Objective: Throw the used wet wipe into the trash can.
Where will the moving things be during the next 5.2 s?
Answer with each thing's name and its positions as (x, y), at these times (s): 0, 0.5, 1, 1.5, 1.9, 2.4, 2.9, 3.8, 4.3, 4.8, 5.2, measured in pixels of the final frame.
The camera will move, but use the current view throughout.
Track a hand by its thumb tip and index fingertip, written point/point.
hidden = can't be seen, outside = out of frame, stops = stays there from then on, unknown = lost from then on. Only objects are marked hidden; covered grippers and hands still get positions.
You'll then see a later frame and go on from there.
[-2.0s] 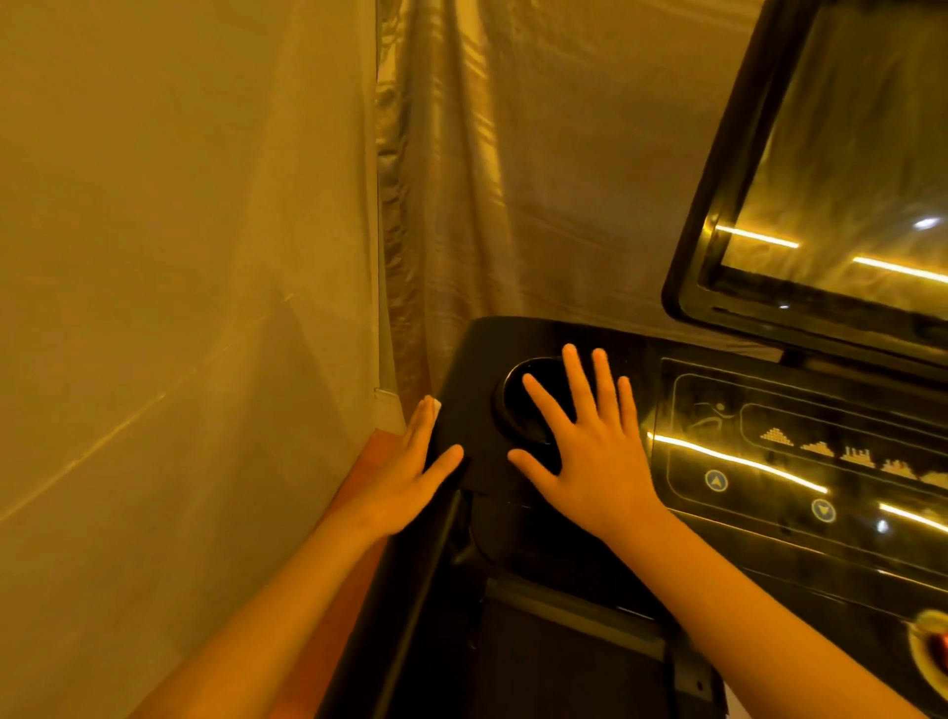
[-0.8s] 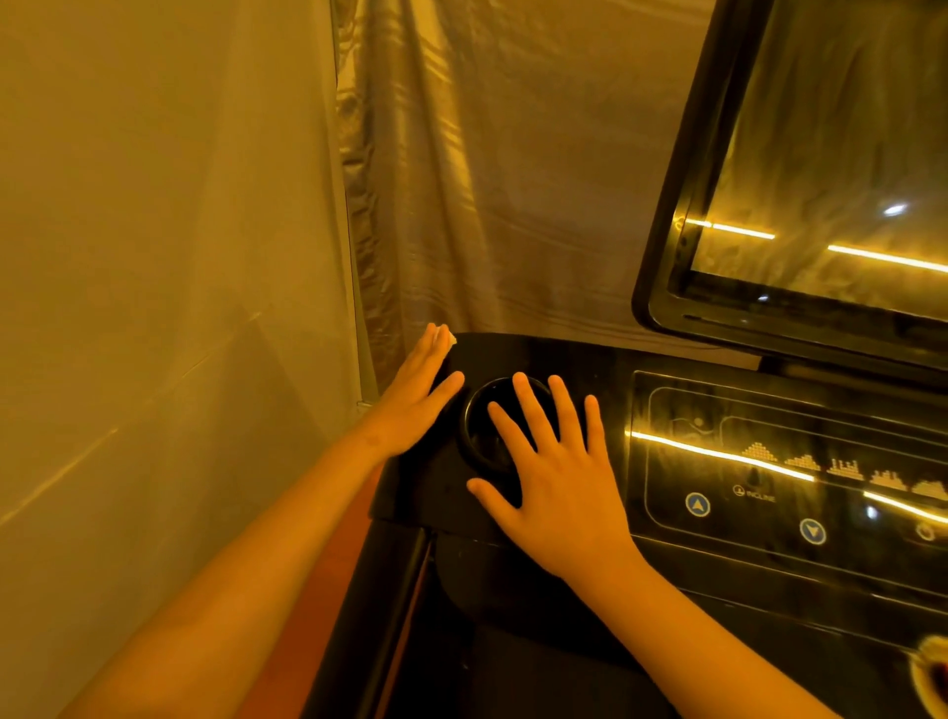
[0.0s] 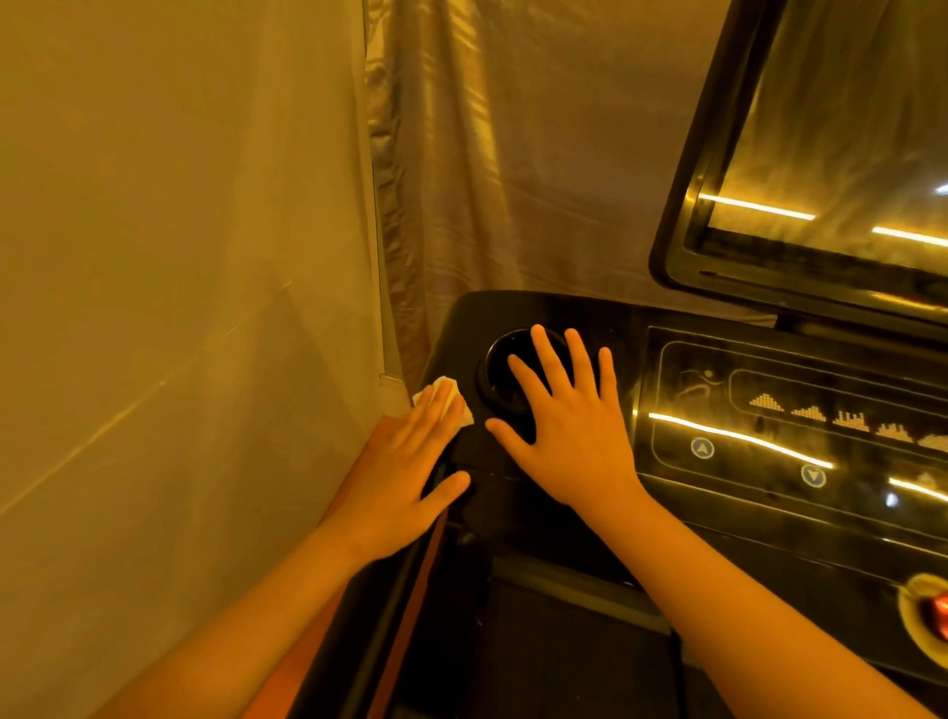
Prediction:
white wet wipe: (443, 402) (478, 482) (529, 515) (460, 390) (479, 325) (501, 291) (503, 327) (603, 433) (587, 341) (526, 318) (532, 300)
left hand: (471, 468)/(459, 392) (523, 582)/(495, 474) (577, 609)/(548, 503) (519, 437)/(461, 373) (518, 363)/(490, 314) (536, 317)/(513, 280) (528, 364)/(515, 312) (657, 515)/(612, 417) (599, 369)/(591, 321) (524, 343)/(536, 311) (561, 335)/(531, 286)
right hand: (491, 415)/(517, 360) (499, 414)/(522, 363) (575, 403)/(568, 350) (571, 405)/(565, 361) (573, 402)/(562, 366) (574, 400)/(564, 365) (582, 397)/(586, 347) (653, 407)/(641, 356) (666, 394)/(651, 350) (659, 399)/(647, 358) (650, 403)/(647, 358)

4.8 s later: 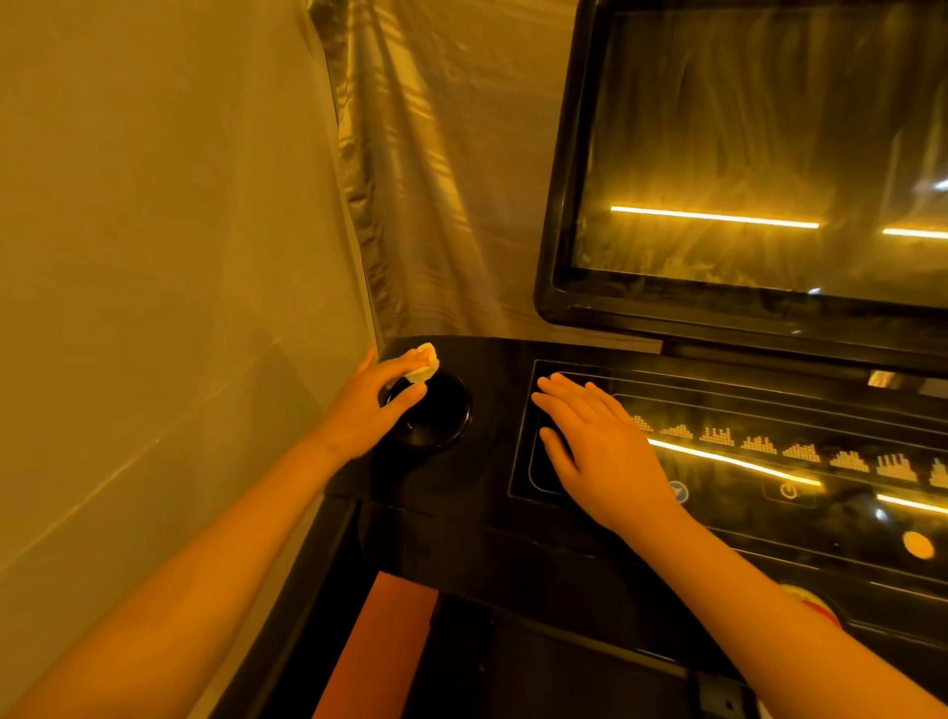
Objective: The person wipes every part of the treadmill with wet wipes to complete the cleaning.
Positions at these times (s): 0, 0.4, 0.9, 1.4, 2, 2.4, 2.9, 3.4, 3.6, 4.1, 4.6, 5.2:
white wet wipe: (422, 362) (427, 346) (515, 351) (496, 436) (457, 553) (517, 577) (519, 390) (535, 355) (549, 390) (546, 532) (561, 614) (591, 415)
left hand: (423, 385)/(431, 355) (444, 376)/(437, 331) (554, 416)/(539, 343) (548, 512)/(511, 419) (531, 649)/(469, 534) (587, 688)/(540, 559) (568, 444)/(540, 368) (591, 408)/(556, 341) (605, 456)/(576, 374) (620, 630)/(566, 515) outside/(586, 600) (660, 491)/(610, 394)
right hand: (539, 428)/(531, 390) (532, 432)/(533, 390) (550, 416)/(562, 377) (558, 408)/(576, 362) (548, 425)/(569, 368) (600, 446)/(589, 392) (599, 443)/(587, 394) (605, 444)/(586, 398) (600, 441)/(587, 393) (601, 443)/(589, 391) (605, 439)/(592, 392) (630, 422)/(643, 381)

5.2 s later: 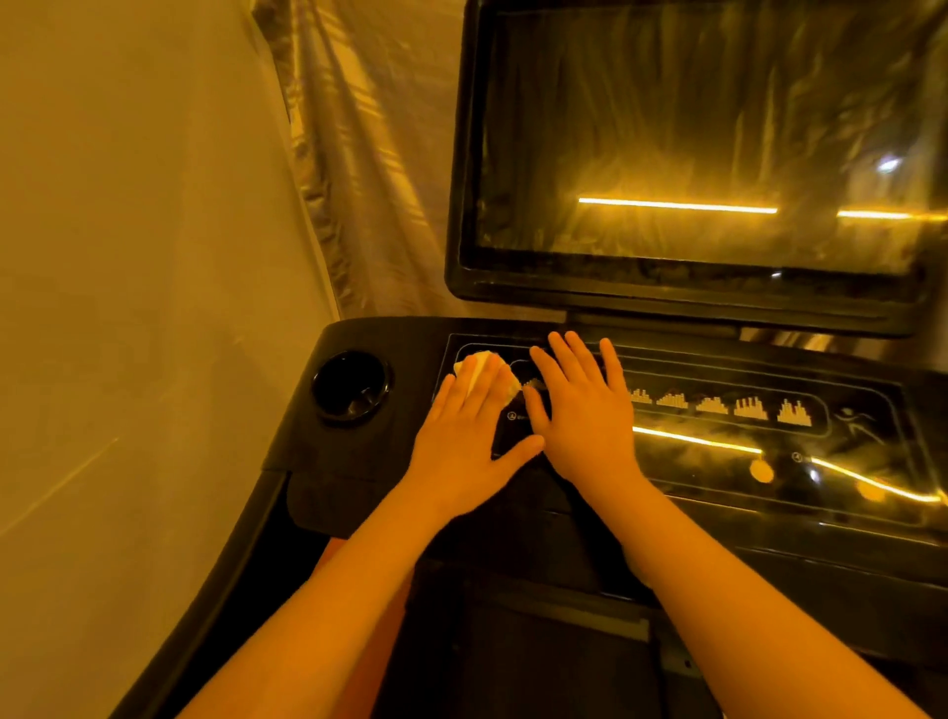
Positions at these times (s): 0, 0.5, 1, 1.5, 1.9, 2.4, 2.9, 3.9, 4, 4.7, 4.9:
white wet wipe: (486, 378) (495, 330) (501, 339) (509, 432) (511, 537) (532, 508) (549, 338) (585, 508) (593, 538) (605, 458) (599, 376)
left hand: (540, 439)/(508, 360) (531, 368)/(516, 312) (552, 384)/(524, 331) (577, 503)/(528, 415) (588, 626)/(528, 517) (601, 591)/(547, 484) (599, 387)/(574, 330) (635, 623)/(610, 497) (649, 662)/(622, 527) (655, 531)/(626, 435) (626, 428)/(617, 358)
right hand: (528, 384)/(542, 348) (552, 381)/(568, 344) (621, 388)/(633, 341) (623, 388)/(633, 343) (621, 390)/(633, 345) (623, 388)/(634, 343) (629, 386)/(635, 344) (633, 385)/(637, 345) stops

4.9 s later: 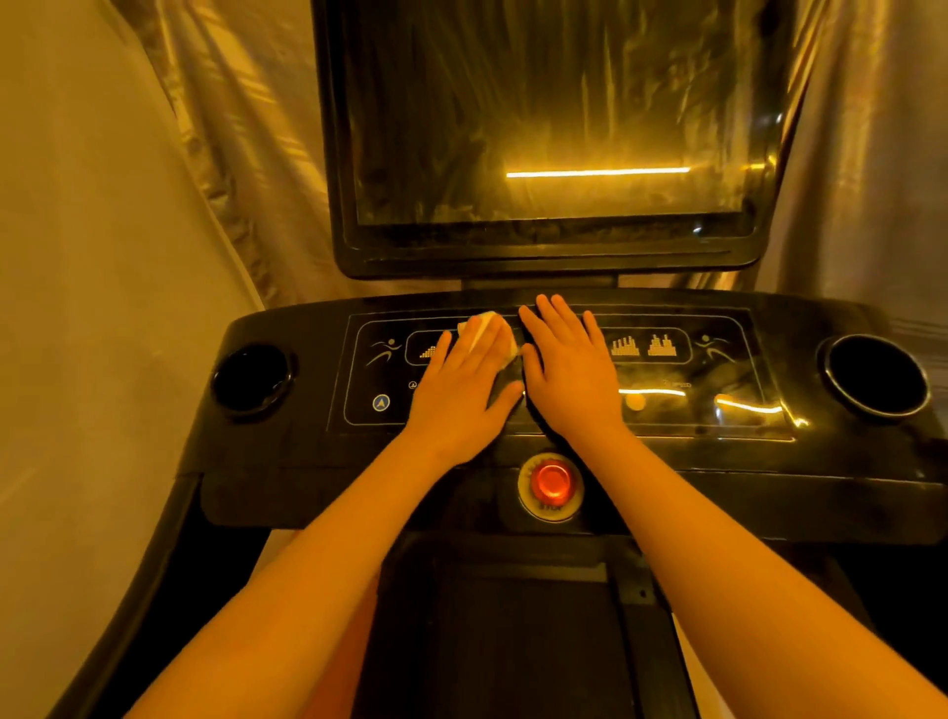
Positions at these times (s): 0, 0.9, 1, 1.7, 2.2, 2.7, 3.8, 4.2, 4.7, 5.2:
white wet wipe: (489, 336) (472, 309) (509, 314) (533, 299) (559, 309) (553, 326) (525, 394) (514, 399) (520, 390) (502, 443)
left hand: (519, 381)/(504, 317) (457, 308)/(454, 276) (466, 313)/(464, 285) (454, 331)/(441, 302) stops
right hand: (527, 340)/(526, 301) (479, 344)/(489, 319) (500, 347)/(524, 328) (515, 341)/(529, 281) (527, 347)/(547, 297) (520, 378)/(541, 318) (528, 407)/(521, 346) (511, 362)/(518, 339) (502, 435)/(521, 384) (431, 541)/(492, 456)

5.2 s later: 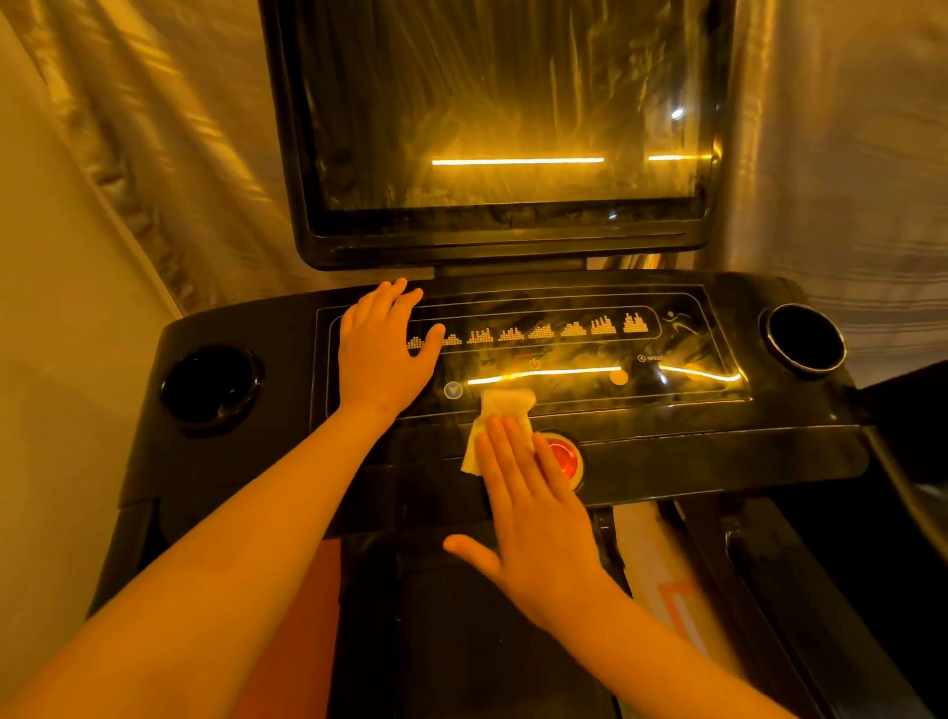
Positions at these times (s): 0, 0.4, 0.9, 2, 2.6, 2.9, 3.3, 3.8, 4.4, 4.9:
white wet wipe: (499, 427) (492, 462) (545, 497) (555, 391) (541, 380) (508, 364) (507, 300) (538, 289) (562, 314) (575, 337)
right hand: (441, 533)/(488, 441) (425, 572)/(475, 475) (500, 576)/(542, 497) (535, 462)/(533, 391) (527, 450)/(525, 360) (509, 415)/(491, 342) (475, 339)/(496, 285) (528, 315)/(535, 266) (573, 347)/(559, 295) (585, 375)/(574, 318)

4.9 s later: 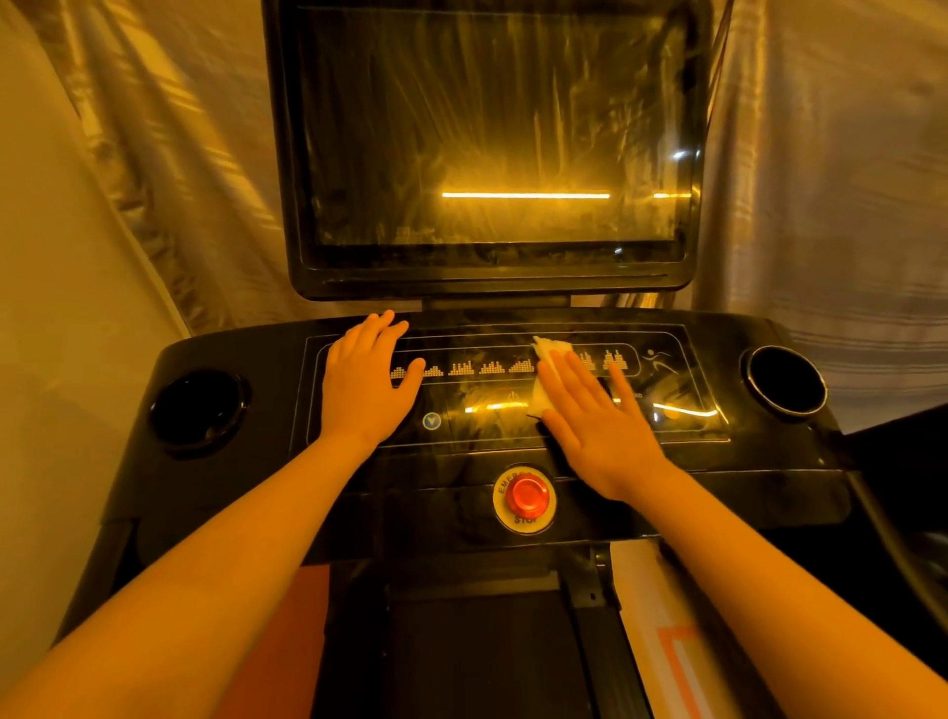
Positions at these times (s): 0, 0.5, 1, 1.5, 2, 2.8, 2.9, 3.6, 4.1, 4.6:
white wet wipe: (550, 374) (566, 405) (606, 425) (625, 477) (639, 494) (707, 453) (641, 447) (636, 406) (609, 380) (607, 362)
left hand: (420, 357)/(402, 319) (417, 356)/(403, 320) (495, 376)/(492, 329) (568, 389)/(559, 342) stops
right hand: (556, 412)/(552, 355) (567, 442)/(563, 390) (604, 463)/(605, 409) (612, 518)/(623, 463) (617, 532)/(635, 476) (681, 485)/(698, 425) (618, 489)/(630, 423) (632, 446)/(614, 383) (608, 419)/(595, 361) (610, 395)/(608, 343)

